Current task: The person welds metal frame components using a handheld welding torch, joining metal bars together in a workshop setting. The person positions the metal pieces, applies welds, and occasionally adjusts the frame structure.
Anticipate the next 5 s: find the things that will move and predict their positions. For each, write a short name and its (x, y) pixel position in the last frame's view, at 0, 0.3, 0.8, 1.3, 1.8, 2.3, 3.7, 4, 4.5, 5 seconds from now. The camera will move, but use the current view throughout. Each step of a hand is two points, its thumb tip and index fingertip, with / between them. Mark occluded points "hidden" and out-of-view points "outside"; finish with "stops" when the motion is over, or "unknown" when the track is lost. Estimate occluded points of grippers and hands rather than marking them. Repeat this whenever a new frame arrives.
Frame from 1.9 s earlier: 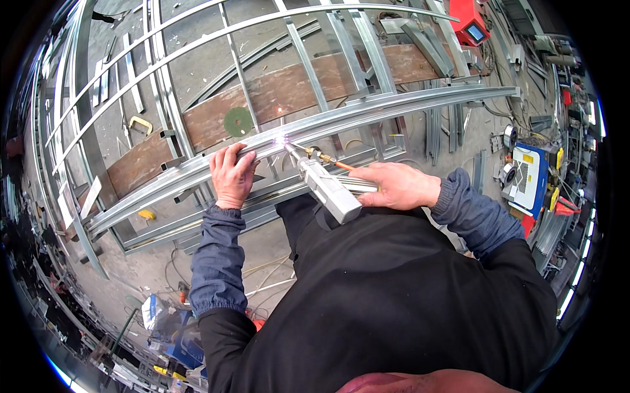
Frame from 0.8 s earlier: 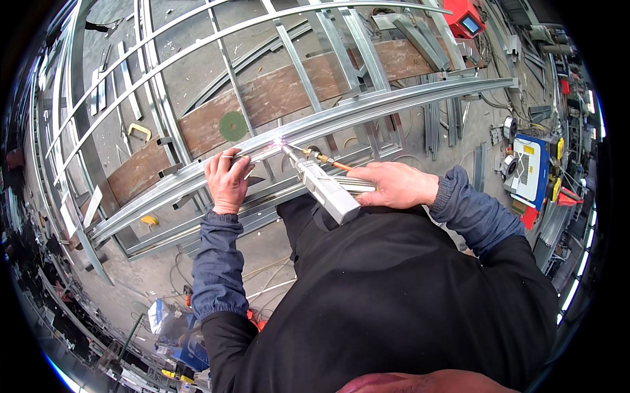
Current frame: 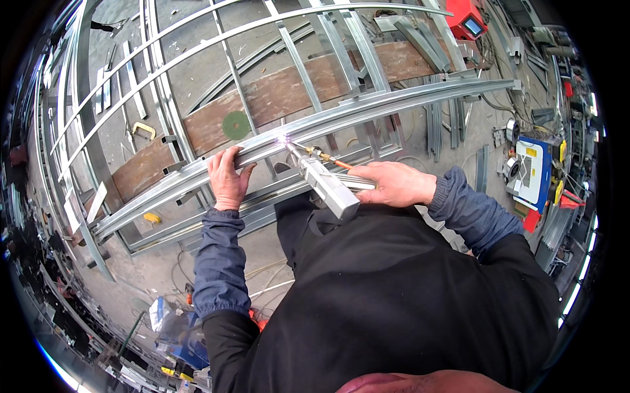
silver handheld welding torch with yellow-taped handle: (330, 188) (331, 187) (372, 146) (322, 98) (318, 93) (317, 92) (396, 65) (495, 75) (503, 129) (470, 133)
left hand: (252, 165)/(238, 148) (253, 164)/(239, 147) (256, 165)/(241, 143) (254, 171)/(243, 149) (255, 173)/(245, 150) (254, 175)/(244, 153) (248, 175)/(238, 151) (320, 156)/(311, 124) (399, 117)/(396, 90) (398, 112)/(392, 93)
right hand: (357, 200)/(349, 173) (360, 204)/(346, 174) (397, 159)/(383, 161) (344, 92)/(356, 114) (338, 84)/(346, 113) (336, 83)/(346, 112) (423, 75)/(414, 97) (521, 114)/(466, 87) (503, 163)/(498, 136) (485, 150)/(473, 131)

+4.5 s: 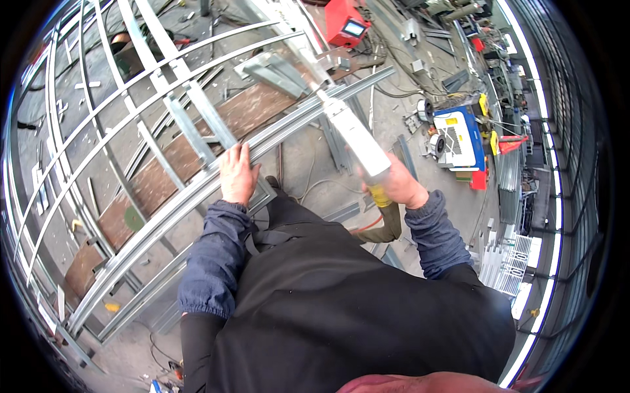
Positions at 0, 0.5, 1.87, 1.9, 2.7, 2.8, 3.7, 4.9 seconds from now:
silver handheld welding torch with yellow-taped handle: (354, 138) (327, 155) (321, 169) (322, 169) stops
left hand: (257, 167)/(245, 143) (258, 162)/(244, 147) (255, 164)/(257, 151) stops
right hand: (366, 174)/(351, 148) (350, 165)/(334, 149) (345, 169)/(331, 161) (345, 169)/(331, 161) stops

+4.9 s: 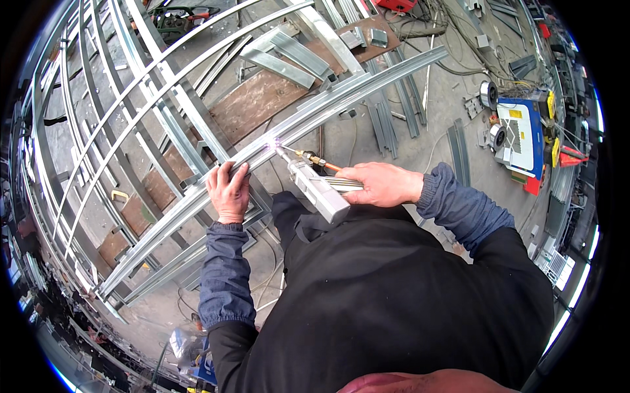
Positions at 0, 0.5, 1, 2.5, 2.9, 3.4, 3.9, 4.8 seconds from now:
silver handheld welding torch with yellow-taped handle: (320, 192) (350, 174) (350, 104) (303, 90) (303, 90) (303, 90) (305, 89) (314, 88)
right hand: (346, 199)/(338, 180) (372, 188)/(353, 169) (376, 113)/(362, 131) (317, 79)/(330, 103) (317, 82)/(330, 103) (321, 83)/(331, 102) (322, 81)/(336, 98) (334, 79)/(351, 94)

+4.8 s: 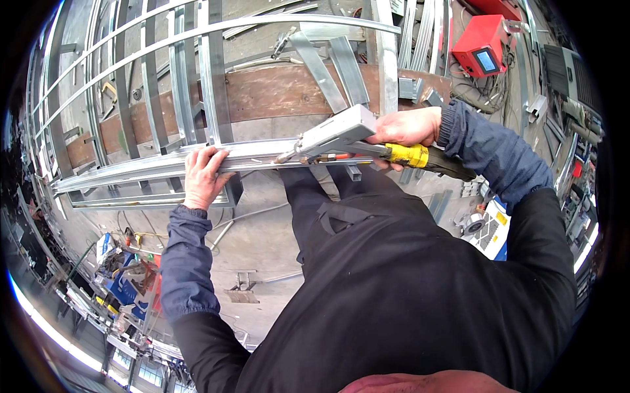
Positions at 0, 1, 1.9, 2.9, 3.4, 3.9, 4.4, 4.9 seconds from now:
silver handheld welding torch with yellow-taped handle: (340, 132) (483, 236) (477, 219) (490, 230) (496, 225) (516, 218) (516, 219) (515, 177)
left hand: (231, 174)/(226, 150) (402, 176)/(422, 150) (431, 151)/(430, 136) (426, 149)/(424, 135) (431, 154)/(431, 144) (438, 146)/(439, 141) (442, 145)/(441, 139) (394, 230)/(410, 205)
right hand: (364, 139)/(370, 159) (470, 255)/(467, 228) (470, 232)/(466, 213) (487, 241)/(485, 213) (490, 232)/(484, 212) (508, 217)/(504, 195) (509, 219)/(504, 196) (496, 189)/(486, 161)

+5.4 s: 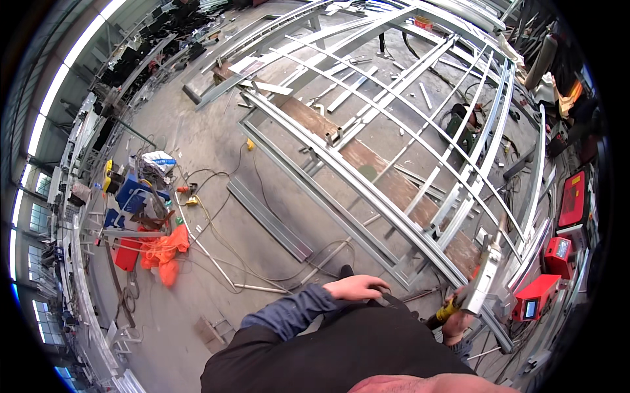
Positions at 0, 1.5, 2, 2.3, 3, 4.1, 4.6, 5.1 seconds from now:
silver handheld welding torch with yellow-taped handle: (483, 283) (495, 382) (483, 377) (484, 367) (489, 359) (494, 353) stops
left hand: (378, 296)/(388, 287) (482, 331)/(495, 322) (485, 334)/(494, 322) (488, 333)/(493, 323) (486, 332)/(492, 323) (489, 332)/(493, 321) stops
right hand: (470, 301)/(471, 279) (487, 385)/(493, 371) (479, 378)/(483, 365) (480, 369)/(483, 355) (485, 360)/(490, 347) (491, 354)/(493, 345) stops

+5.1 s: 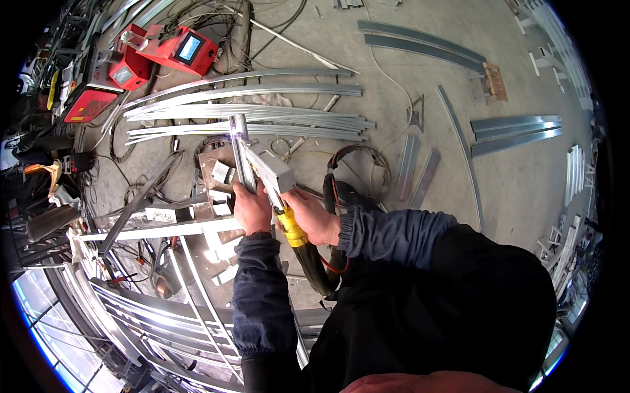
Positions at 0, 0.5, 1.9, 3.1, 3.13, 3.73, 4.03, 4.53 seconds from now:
silver handheld welding torch with yellow-taped handle: (271, 171) (271, 172) (289, 187) (178, 75) (185, 78) (196, 90) (194, 92) (190, 99)
left hand: (262, 180)/(246, 191) (262, 180)/(246, 191) (262, 182)/(247, 190) (276, 187)/(259, 191) stops
right hand: (280, 188)/(267, 195) (280, 190)/(270, 198) (299, 206)/(286, 212) (194, 57)/(172, 94) (199, 58)/(180, 96) (202, 72)/(199, 108) (199, 75)/(199, 109) (194, 81)/(195, 115)

